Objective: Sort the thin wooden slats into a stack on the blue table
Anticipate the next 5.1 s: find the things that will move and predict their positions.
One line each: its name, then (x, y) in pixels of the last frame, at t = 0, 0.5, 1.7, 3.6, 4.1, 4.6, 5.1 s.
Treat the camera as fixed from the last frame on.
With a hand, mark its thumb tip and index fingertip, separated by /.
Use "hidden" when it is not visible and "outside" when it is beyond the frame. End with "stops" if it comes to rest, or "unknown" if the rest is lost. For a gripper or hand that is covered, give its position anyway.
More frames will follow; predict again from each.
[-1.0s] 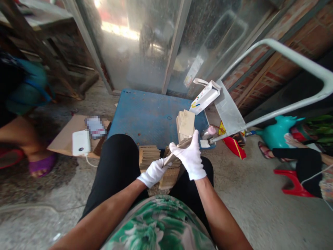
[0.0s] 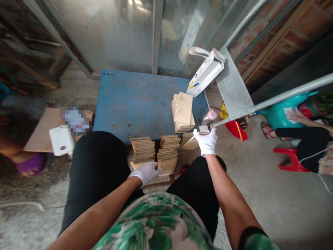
thin wooden slat: (184, 108) (184, 108) (183, 107) (186, 114) (167, 134) (154, 146) (164, 147)
left hand: (161, 168)/(158, 170) (159, 169)/(157, 171) (161, 171)/(159, 171) (163, 170)/(161, 171) (161, 145)/(165, 146) (154, 148)/(156, 150) (164, 158)/(164, 163)

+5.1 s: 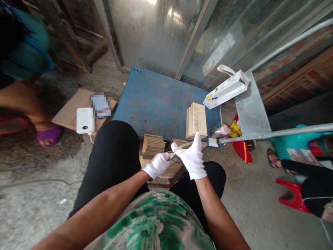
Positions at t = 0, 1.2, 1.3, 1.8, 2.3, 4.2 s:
thin wooden slat: (180, 149) (202, 148) (200, 148) (197, 146) (195, 148) hidden
thin wooden slat: (199, 119) (199, 119) (199, 119) (199, 119) (199, 119) (187, 153)
left hand: (177, 160)/(175, 164) (174, 168)/(168, 168) (174, 168)/(168, 169) (174, 169)/(169, 169) (173, 170)/(169, 170) (188, 156)/(191, 161)
right hand: (172, 146)/(199, 134) (203, 143)/(216, 140) (202, 143)/(214, 140) (195, 143)/(207, 142) (197, 142)/(206, 140) (186, 170)/(203, 161)

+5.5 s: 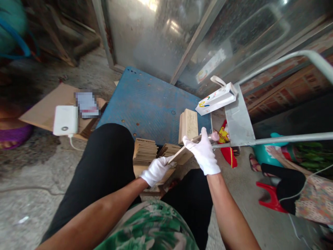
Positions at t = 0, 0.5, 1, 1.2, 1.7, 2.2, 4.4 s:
thin wooden slat: (182, 149) (189, 153) (194, 155) (193, 153) (189, 153) (186, 154) hidden
thin wooden slat: (191, 124) (191, 124) (191, 124) (191, 124) (191, 124) (191, 124) (172, 156)
left hand: (174, 163)/(176, 162) (170, 170)/(168, 164) (168, 175)/(164, 173) (168, 175)/(163, 173) (167, 176)/(162, 176) (168, 176)/(163, 179) (177, 158)/(179, 162)

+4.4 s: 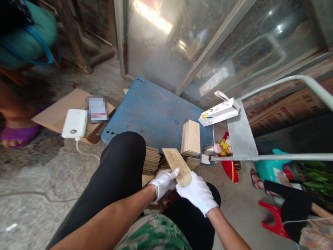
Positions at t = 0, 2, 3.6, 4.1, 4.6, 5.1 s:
thin wooden slat: (177, 166) (197, 166) (190, 170) stops
left hand: (182, 169)/(183, 174) (174, 188)/(169, 181) (173, 187)/(168, 182) (167, 185)/(162, 182) (163, 187)/(159, 183) (163, 192)/(157, 188)
right hand: (180, 186)/(188, 178) (201, 161)/(211, 160) (206, 156)/(207, 157) (186, 165)/(185, 164) (174, 177)/(173, 177) (171, 177)/(171, 181)

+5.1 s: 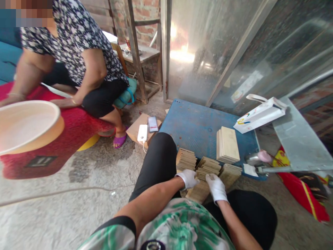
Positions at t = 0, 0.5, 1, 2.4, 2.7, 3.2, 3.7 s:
left hand: (200, 183)/(195, 182) (199, 189)/(196, 188) (199, 185)/(196, 185) (204, 190)/(201, 191) (205, 187)/(201, 187) (205, 184)/(202, 183) (200, 187)/(196, 190)
right hand: (207, 175)/(208, 179) (208, 173)/(209, 172) (208, 172)/(206, 176) (206, 183)/(204, 184) (208, 185)/(206, 187) (205, 185)/(202, 186) (229, 165)/(229, 168)

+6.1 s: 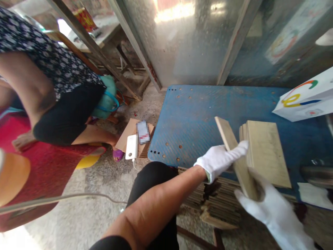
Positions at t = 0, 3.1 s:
left hand: (247, 146)/(241, 154) (240, 208)/(231, 198)

